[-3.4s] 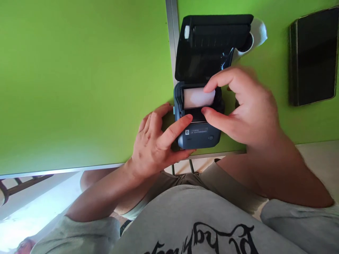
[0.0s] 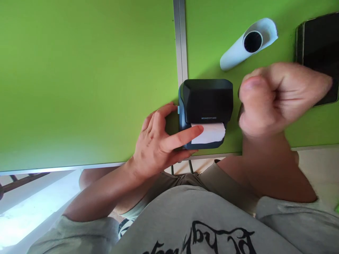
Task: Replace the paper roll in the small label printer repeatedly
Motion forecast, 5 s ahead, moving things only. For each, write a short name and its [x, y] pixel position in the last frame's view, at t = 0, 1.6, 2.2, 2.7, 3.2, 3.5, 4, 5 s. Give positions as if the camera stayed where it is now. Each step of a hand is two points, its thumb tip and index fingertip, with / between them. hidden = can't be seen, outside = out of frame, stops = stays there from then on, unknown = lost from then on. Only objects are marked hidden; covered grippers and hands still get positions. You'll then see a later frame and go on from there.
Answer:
left hand: [191, 147]/[199, 127] [194, 147]/[195, 116] [194, 147]/[196, 115] [197, 149]/[180, 99] [198, 150]/[177, 102] [200, 150]/[176, 104] [199, 146]/[180, 104] [200, 147]/[178, 100]

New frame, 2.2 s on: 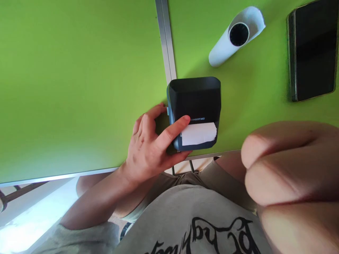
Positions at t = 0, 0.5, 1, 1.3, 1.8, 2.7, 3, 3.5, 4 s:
white paper roll with narrow core: [199, 133] [199, 133] [199, 133] [199, 133] [199, 133] [199, 133] [195, 108] [205, 104] hidden
left hand: [188, 149]/[187, 116] [191, 150]/[168, 101] [193, 151]/[167, 104] [194, 151]/[166, 105] [193, 147]/[170, 105] [194, 148]/[168, 101] [194, 150]/[167, 104] [193, 151]/[169, 101] [196, 155]/[169, 98]

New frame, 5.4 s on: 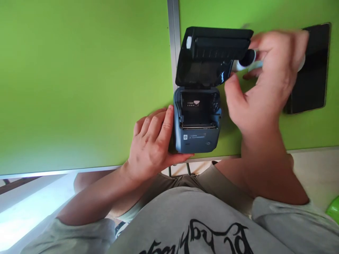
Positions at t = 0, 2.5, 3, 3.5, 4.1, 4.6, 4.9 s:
white paper roll with wide core: [244, 60] hidden [267, 73] [221, 96] [193, 109] [194, 108] [230, 92]

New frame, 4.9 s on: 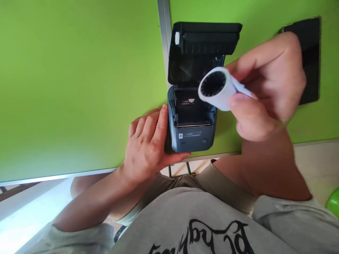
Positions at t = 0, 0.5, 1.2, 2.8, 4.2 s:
white paper roll with wide core: [221, 88] [201, 101] [196, 105] [198, 136] [197, 138]
left hand: [191, 152]/[166, 106] [191, 153]/[168, 104] [191, 153]/[168, 103] [184, 151]/[194, 132] [192, 154]/[168, 103]
right hand: [226, 101]/[226, 92] [199, 108]/[203, 102] [199, 102]/[203, 110] [257, 68]/[231, 70] [189, 121]/[183, 96]

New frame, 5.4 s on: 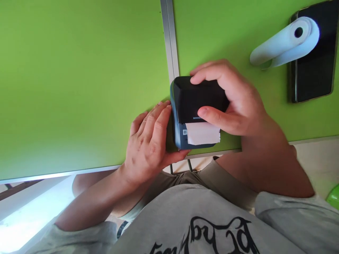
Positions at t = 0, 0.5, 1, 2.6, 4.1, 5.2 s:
white paper roll with wide core: [203, 133] [203, 133] [203, 133] [203, 133] [276, 73] [242, 70]
left hand: [192, 149]/[176, 106] [191, 150]/[178, 106] [192, 148]/[181, 105] [190, 151]/[179, 108] [189, 149]/[179, 107] [190, 152]/[189, 117]
right hand: [196, 114]/[189, 88] [232, 65]/[209, 75] [244, 79]/[208, 66] [235, 69]/[241, 81] [242, 79]/[252, 86] [307, 47]/outside

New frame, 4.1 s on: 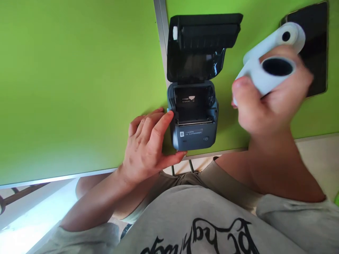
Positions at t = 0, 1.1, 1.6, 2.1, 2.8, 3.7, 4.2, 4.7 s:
white paper roll with narrow core: [273, 44] [273, 44] [279, 45] [246, 70] [197, 106] [194, 106] [244, 97] [204, 141]
white paper roll with wide core: [265, 76] [234, 74] stops
left hand: [187, 151]/[175, 110] [188, 154]/[185, 119] [188, 152]/[182, 120] [185, 149]/[183, 121] [185, 149]/[184, 120] [184, 149]/[184, 121] [148, 152]/[149, 111] unknown
right hand: [233, 83]/[244, 89] [295, 50]/outside [261, 55]/[286, 28] unknown

